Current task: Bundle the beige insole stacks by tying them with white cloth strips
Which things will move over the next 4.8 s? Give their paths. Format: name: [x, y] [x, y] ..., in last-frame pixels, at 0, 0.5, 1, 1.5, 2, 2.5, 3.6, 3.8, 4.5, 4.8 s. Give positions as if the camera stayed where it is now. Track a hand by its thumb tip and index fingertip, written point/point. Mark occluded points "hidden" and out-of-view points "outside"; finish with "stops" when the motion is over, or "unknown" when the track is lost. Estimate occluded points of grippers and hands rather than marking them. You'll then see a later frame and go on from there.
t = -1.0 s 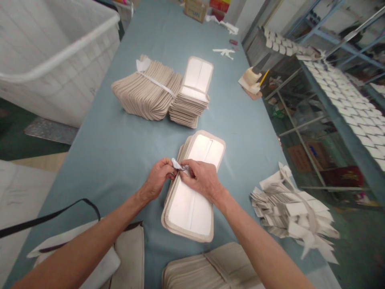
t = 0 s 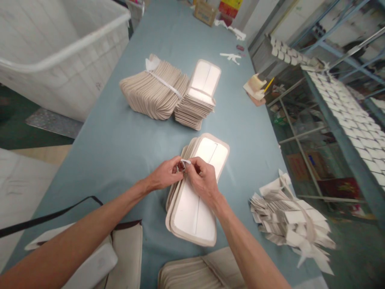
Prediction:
white cloth strip: [184, 163] [191, 166] [192, 167] [189, 165] [189, 168] [191, 176] [193, 171] [192, 171] [191, 170] [190, 176]
left hand: [182, 174]/[183, 170] [182, 165]/[180, 165] [189, 168]/[187, 170] [189, 164]/[184, 167] [188, 164]/[186, 167] [184, 178]/[190, 175] stops
right hand: [187, 163]/[185, 167] [201, 163]/[201, 165] [196, 174]/[198, 177] [192, 172]/[192, 166] [194, 177]/[197, 181] [196, 182]/[204, 185] [197, 180]/[194, 175] [194, 177]/[194, 170] [194, 173]/[193, 175] [193, 184]/[191, 186]

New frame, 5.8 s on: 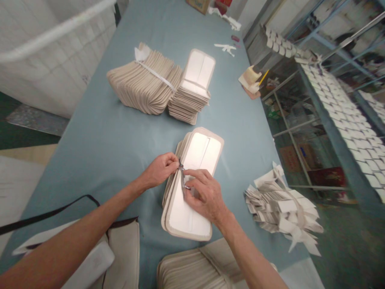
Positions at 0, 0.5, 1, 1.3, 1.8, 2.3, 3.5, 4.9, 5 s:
large stack of beige insoles: [186, 186] [186, 186] [186, 186] [186, 186] [186, 186] [188, 186] [186, 183] [193, 170] [193, 171]
white cloth strip: [182, 172] [182, 170] [182, 168] [183, 167] [187, 169] [190, 166] [188, 168] [190, 162] [190, 162]
small bunch of white-faced insoles: [194, 184] [194, 184] [194, 184] [194, 184] [194, 184] [197, 183] [199, 180] [207, 160] [208, 159]
left hand: [179, 164]/[177, 167] [180, 160]/[177, 163] [181, 160]/[178, 160] [179, 164]/[180, 166] [180, 173]/[183, 171] [185, 170]/[184, 160] [189, 179]/[182, 172] [218, 188]/[210, 172] [217, 189]/[210, 174]
right hand: [188, 187]/[184, 191] [188, 171]/[185, 172] [186, 171]/[185, 171] [188, 172]/[185, 175] [189, 173]/[188, 175] [216, 145]/[223, 140] [208, 130]/[216, 138] [212, 117]/[220, 126] [214, 120]/[221, 129]

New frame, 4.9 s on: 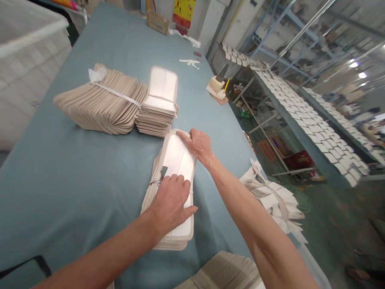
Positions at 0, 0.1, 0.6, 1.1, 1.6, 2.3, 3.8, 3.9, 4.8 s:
large stack of beige insoles: [165, 193] [166, 194] [160, 193] [158, 193] [159, 194] [159, 192] [177, 189] [178, 191] [165, 196]
white cloth strip: [159, 181] [159, 181] [159, 181] [159, 181] [159, 181] [159, 181] [169, 203] [166, 203] [140, 207]
small bunch of white-faced insoles: [178, 178] [181, 177] [172, 172] [177, 173] [181, 174] [187, 169] [213, 146] [214, 145] [204, 148]
left hand: [195, 207]/[185, 191] [195, 208]/[186, 192] [200, 222]/[189, 202] [188, 230]/[183, 209] [185, 230]/[181, 218] [186, 214]/[184, 216] [153, 213]/[173, 199] [145, 206]/[165, 194] [126, 213]/[136, 207]
right hand: [179, 132]/[191, 138] [182, 134]/[193, 141] [164, 130]/[179, 133] [184, 132]/[195, 141] [198, 135]/[206, 147] [202, 130]/[211, 140] [224, 161]/[225, 170] [230, 158]/[233, 162] [157, 213]/[162, 218]

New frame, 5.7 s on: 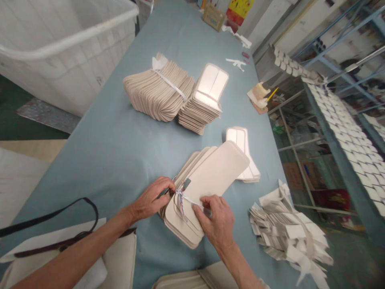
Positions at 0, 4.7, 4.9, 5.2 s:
large stack of beige insoles: [203, 189] [202, 183] [203, 182] [200, 181]
white cloth strip: [181, 196] [204, 172] stops
right hand: [195, 204]/[200, 204] [215, 211]/[204, 205] [216, 209]/[204, 201] [209, 209]/[204, 206]

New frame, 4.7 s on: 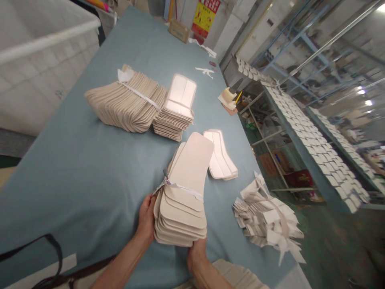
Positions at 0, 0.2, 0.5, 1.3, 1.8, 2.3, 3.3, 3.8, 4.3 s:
white cloth strip: [174, 185] [174, 185] [174, 185] [157, 228] [153, 265] outside hidden hidden hidden
right hand: [197, 217]/[188, 214] [199, 215]/[187, 210] [193, 217]/[188, 215] [191, 228]/[197, 235] [189, 266]/[189, 261] unknown

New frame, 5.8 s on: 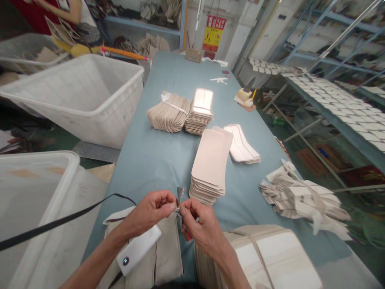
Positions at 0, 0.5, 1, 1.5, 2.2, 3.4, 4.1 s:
white cloth strip: [179, 207] [178, 201] [175, 199] [178, 200] [179, 200] [178, 194] [179, 198]
left hand: [177, 205]/[172, 211] [176, 197]/[171, 206] [171, 191]/[166, 202] [174, 194]/[173, 205] [180, 203]/[178, 211] [180, 203]/[178, 206] [181, 207]/[179, 210]
right hand: [180, 207]/[180, 218] [180, 206]/[180, 216] [180, 206]/[177, 211] [181, 208]/[179, 213] [184, 207]/[182, 209] stops

